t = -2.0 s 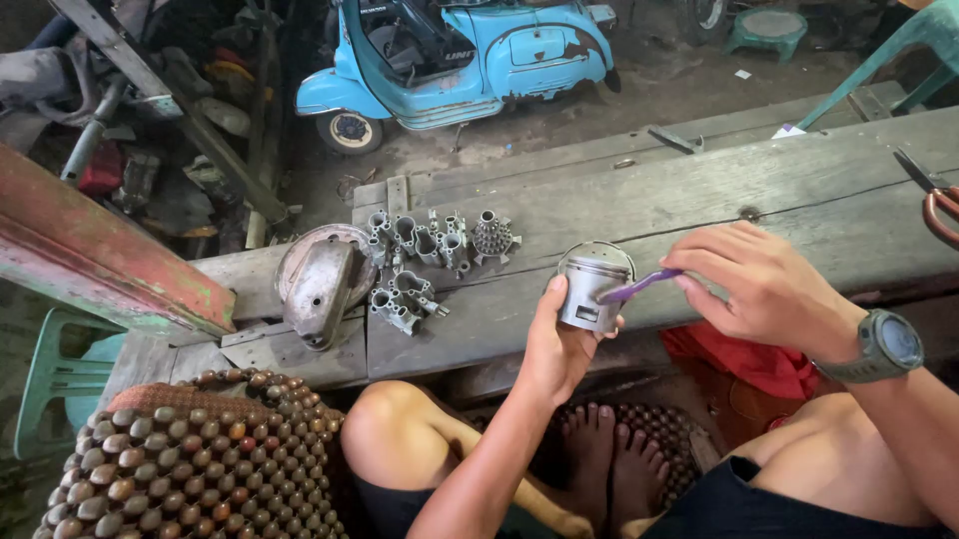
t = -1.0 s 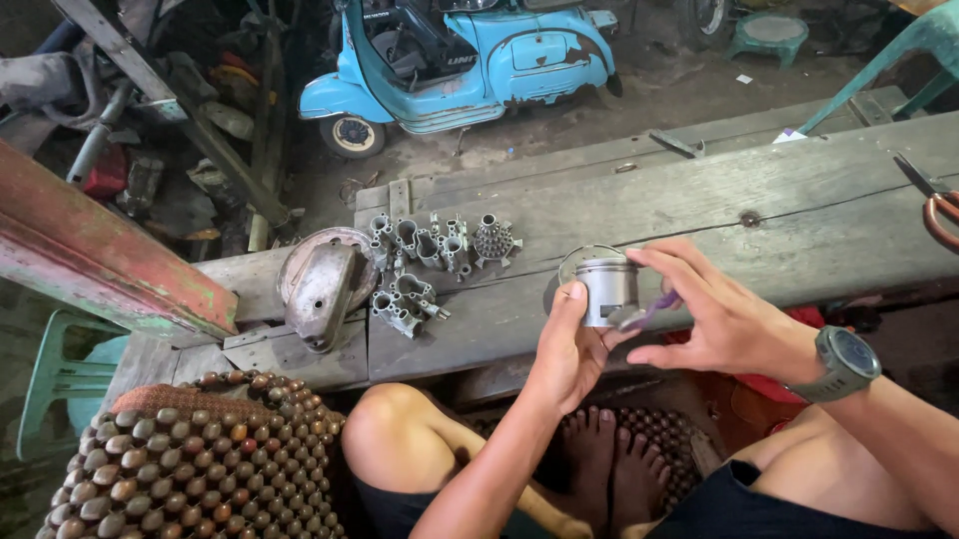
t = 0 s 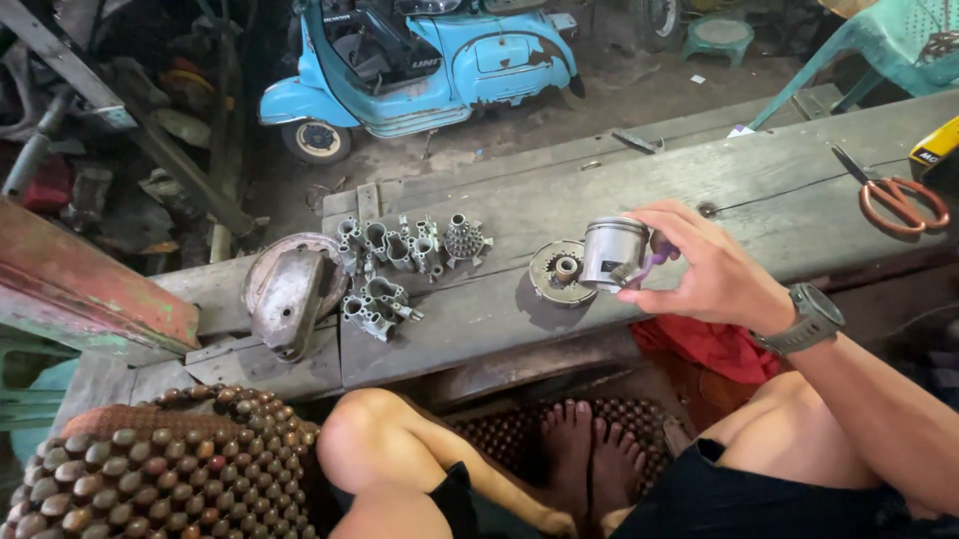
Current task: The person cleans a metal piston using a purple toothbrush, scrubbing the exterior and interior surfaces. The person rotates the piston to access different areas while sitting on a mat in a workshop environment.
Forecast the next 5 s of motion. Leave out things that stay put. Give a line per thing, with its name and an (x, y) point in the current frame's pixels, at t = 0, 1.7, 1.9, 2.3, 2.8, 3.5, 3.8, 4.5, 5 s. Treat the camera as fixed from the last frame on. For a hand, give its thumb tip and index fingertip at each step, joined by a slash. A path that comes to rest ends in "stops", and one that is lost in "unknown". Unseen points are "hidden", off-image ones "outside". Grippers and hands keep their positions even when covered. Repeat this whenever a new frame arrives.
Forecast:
silver metal piston: (613, 255) (606, 267) (588, 297) (568, 306) (548, 301) (549, 309) (549, 311) (546, 310) (542, 305)
purple toothbrush: (653, 260) (650, 274) (630, 302) (616, 303) (602, 299) (599, 299) (597, 299) (592, 292) (587, 316)
left hand: (317, 501)/(333, 538) (498, 306)/(502, 293) (549, 301)/(558, 277) (544, 304)/(572, 286) (527, 300)/(551, 273) (526, 302)/(557, 284) (524, 303)/(557, 283) (523, 304)/(552, 281) (517, 302)/(545, 278)
right hand: (621, 295)/(624, 216) (626, 310)/(616, 232) (616, 335)/(593, 258) (607, 345)/(590, 247) (625, 298)/(614, 285) (620, 300)/(610, 288) (624, 298)/(611, 289) (625, 295)/(609, 282) (618, 309)/(605, 299)

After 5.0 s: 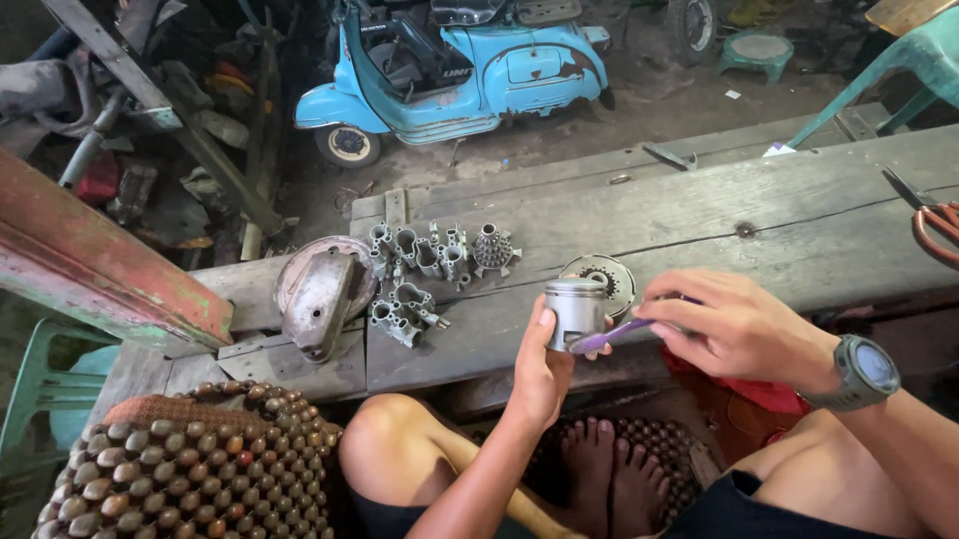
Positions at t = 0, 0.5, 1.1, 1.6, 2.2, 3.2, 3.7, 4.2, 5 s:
purple toothbrush: (623, 329) (633, 303) (637, 306) (635, 325) (630, 327) (632, 312) (629, 321) (642, 304) (634, 318)
left hand: (551, 312)/(579, 290) (553, 314)/(575, 279) (545, 316)/(560, 285) (541, 313)/(563, 286) (541, 312)/(564, 287) (543, 313)/(566, 290) (539, 314)/(567, 294) stops
right hand: (656, 324)/(642, 313) (664, 310)/(648, 297) (668, 311)/(648, 299) (664, 320)/(645, 309) (660, 321)/(647, 313) (660, 311)/(647, 302) (659, 314)/(645, 304) (670, 304)/(657, 295) (665, 311)/(651, 300)

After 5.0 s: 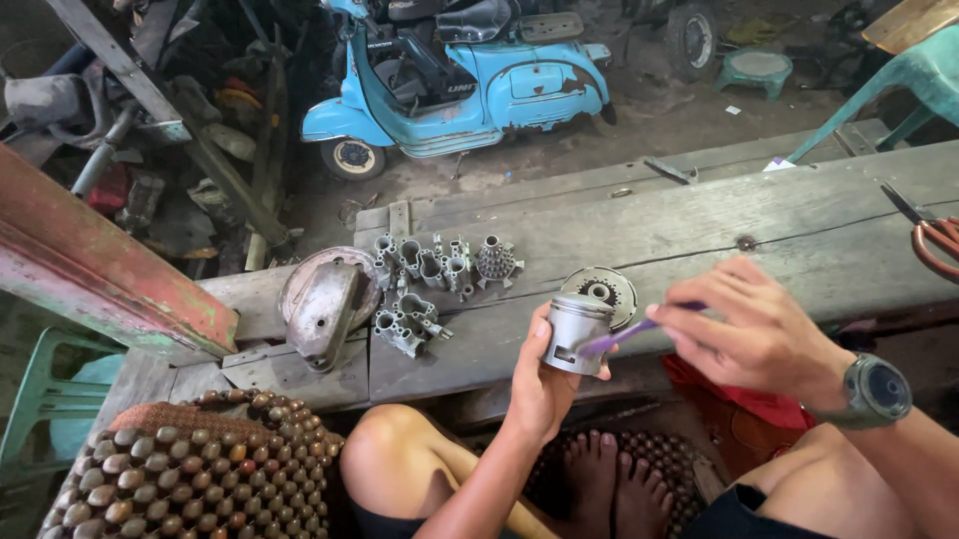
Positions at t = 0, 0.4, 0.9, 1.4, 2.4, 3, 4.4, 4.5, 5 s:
silver metal piston: (577, 334) (577, 334) (575, 334) (574, 329) (579, 316) stops
purple toothbrush: (637, 328) (632, 334) (642, 314) (629, 330) (641, 312) (633, 323) (637, 306) (635, 316) (630, 323)

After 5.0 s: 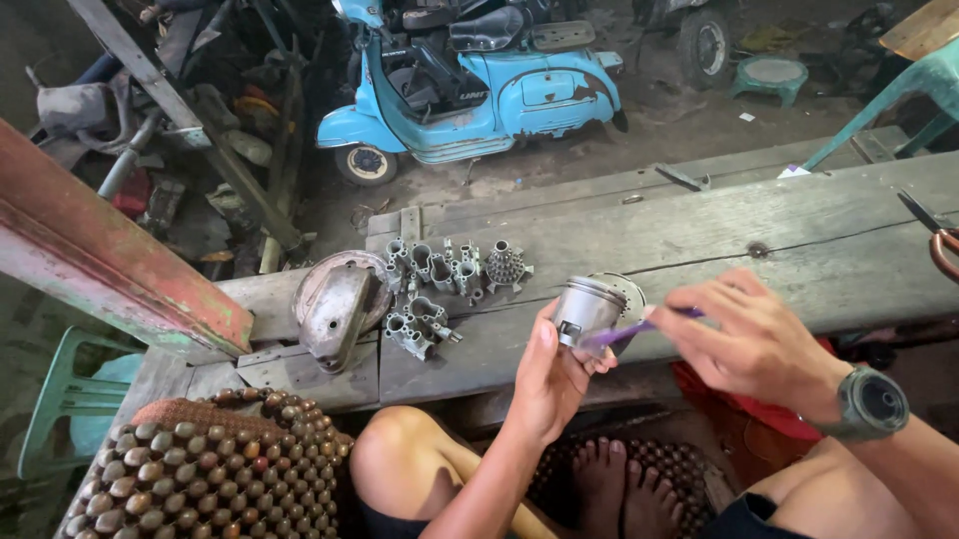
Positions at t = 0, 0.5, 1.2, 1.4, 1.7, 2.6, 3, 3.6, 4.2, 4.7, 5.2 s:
purple toothbrush: (638, 328) (645, 316) (645, 316) (639, 325) (634, 333) (648, 315) (647, 316) (646, 320) (646, 323) (658, 298) (638, 332)
right hand: (675, 324)/(650, 314) (677, 315)/(656, 304) (678, 315)/(657, 305) (671, 321)/(653, 312) (667, 330)/(648, 320) (679, 316)/(660, 305) (677, 316)/(658, 306) (677, 318)/(658, 308) (678, 316)/(658, 306) (695, 297)/(670, 284) (674, 323)/(656, 314)

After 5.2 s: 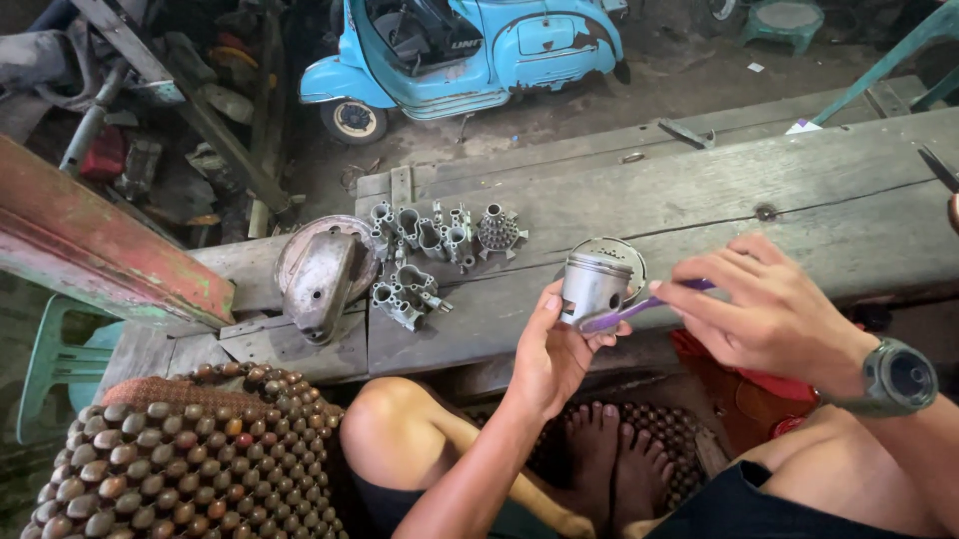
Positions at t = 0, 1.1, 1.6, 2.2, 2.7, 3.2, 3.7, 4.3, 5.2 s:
silver metal piston: (595, 292) (594, 300) (590, 298) (585, 302) (587, 302) (576, 309) (565, 310) (579, 311) (574, 304)
purple toothbrush: (640, 305) (645, 302) (656, 283) (661, 282) (663, 282) (647, 302) (649, 293) (647, 302) (658, 284)
left hand: (560, 297)/(590, 279) (560, 302)/(587, 285) (556, 301)/(582, 284) (552, 308)/(577, 288) (552, 312)/(577, 288) (548, 311)/(575, 281) (536, 305)/(571, 280) (557, 316)/(591, 286) (566, 315)/(551, 277)
right hand: (679, 296)/(659, 286) (679, 294)/(662, 284) (693, 281)/(672, 271) (693, 279)/(672, 270) (697, 275)/(677, 267) (678, 291)/(662, 285) (689, 280)/(667, 275) (679, 292)/(662, 285) (691, 277)/(670, 270)

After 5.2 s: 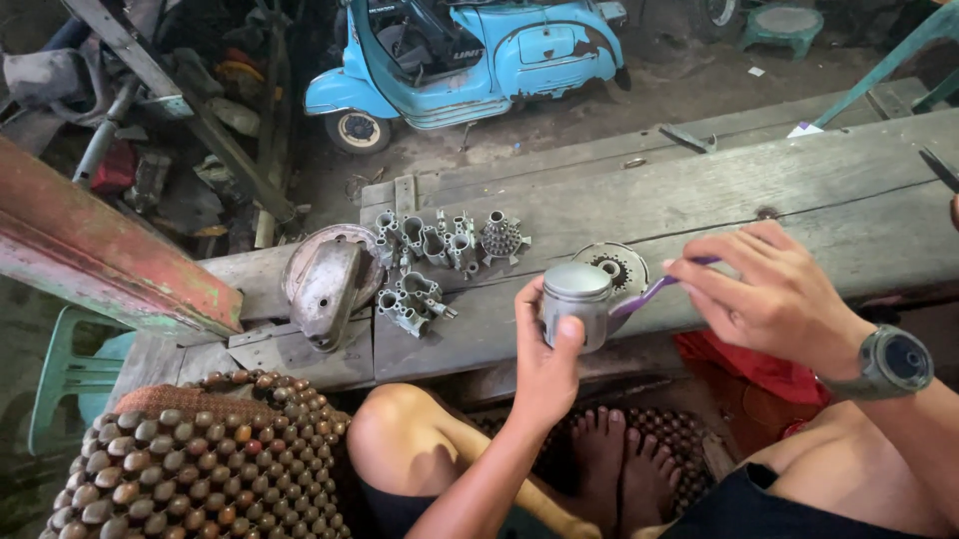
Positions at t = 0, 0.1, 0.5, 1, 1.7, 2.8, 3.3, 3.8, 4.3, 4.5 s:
purple toothbrush: (658, 286) (656, 290) (644, 302) (640, 311) (637, 308) (645, 294) (640, 306) (654, 287) (630, 317) (645, 296)
left hand: (568, 318)/(553, 281) (544, 308)/(556, 282) (542, 304)/(559, 286) (538, 304)/(568, 285) (533, 299)/(550, 290) (544, 298)/(584, 283) (541, 303)/(591, 287) (541, 306)/(593, 290) (545, 301)/(605, 293) (544, 300)/(598, 288)
right hand: (690, 279)/(669, 272) (690, 278)/(670, 273) (675, 292)/(659, 285) (669, 300)/(652, 290) (670, 297)/(650, 289) (678, 285)/(659, 280) (670, 295)/(654, 288) (683, 282)/(665, 274) (663, 308)/(645, 299) (671, 292)/(652, 284)

